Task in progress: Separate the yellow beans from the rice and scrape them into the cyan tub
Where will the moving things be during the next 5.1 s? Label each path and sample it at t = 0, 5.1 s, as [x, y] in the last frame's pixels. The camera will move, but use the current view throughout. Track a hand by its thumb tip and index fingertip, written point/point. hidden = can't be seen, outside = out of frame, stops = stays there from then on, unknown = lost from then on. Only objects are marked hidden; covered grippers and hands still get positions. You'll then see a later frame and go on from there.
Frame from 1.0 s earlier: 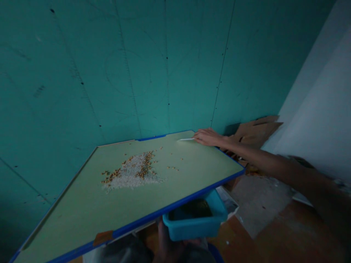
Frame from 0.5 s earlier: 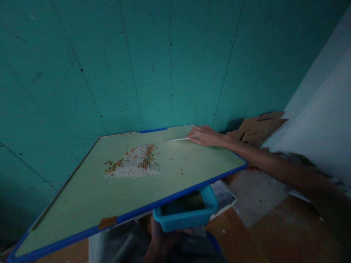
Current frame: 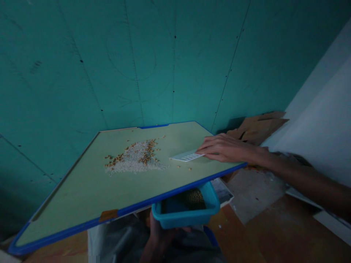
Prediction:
white slotted plastic scraper: [188, 156] [154, 134]
right hand: [204, 156]/[196, 155] [156, 126]/[157, 130]

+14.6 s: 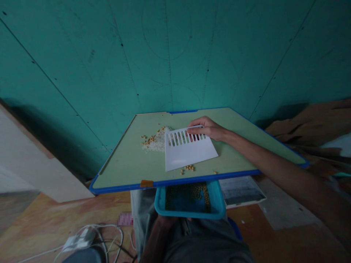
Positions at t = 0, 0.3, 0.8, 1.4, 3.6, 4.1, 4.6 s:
white slotted plastic scraper: [189, 148] [188, 150] [187, 153] [187, 156] [186, 157] stops
right hand: [187, 133]/[188, 136] [186, 134]/[187, 137] [185, 135]/[185, 139] [184, 137]/[184, 141] [185, 139]/[185, 142] stops

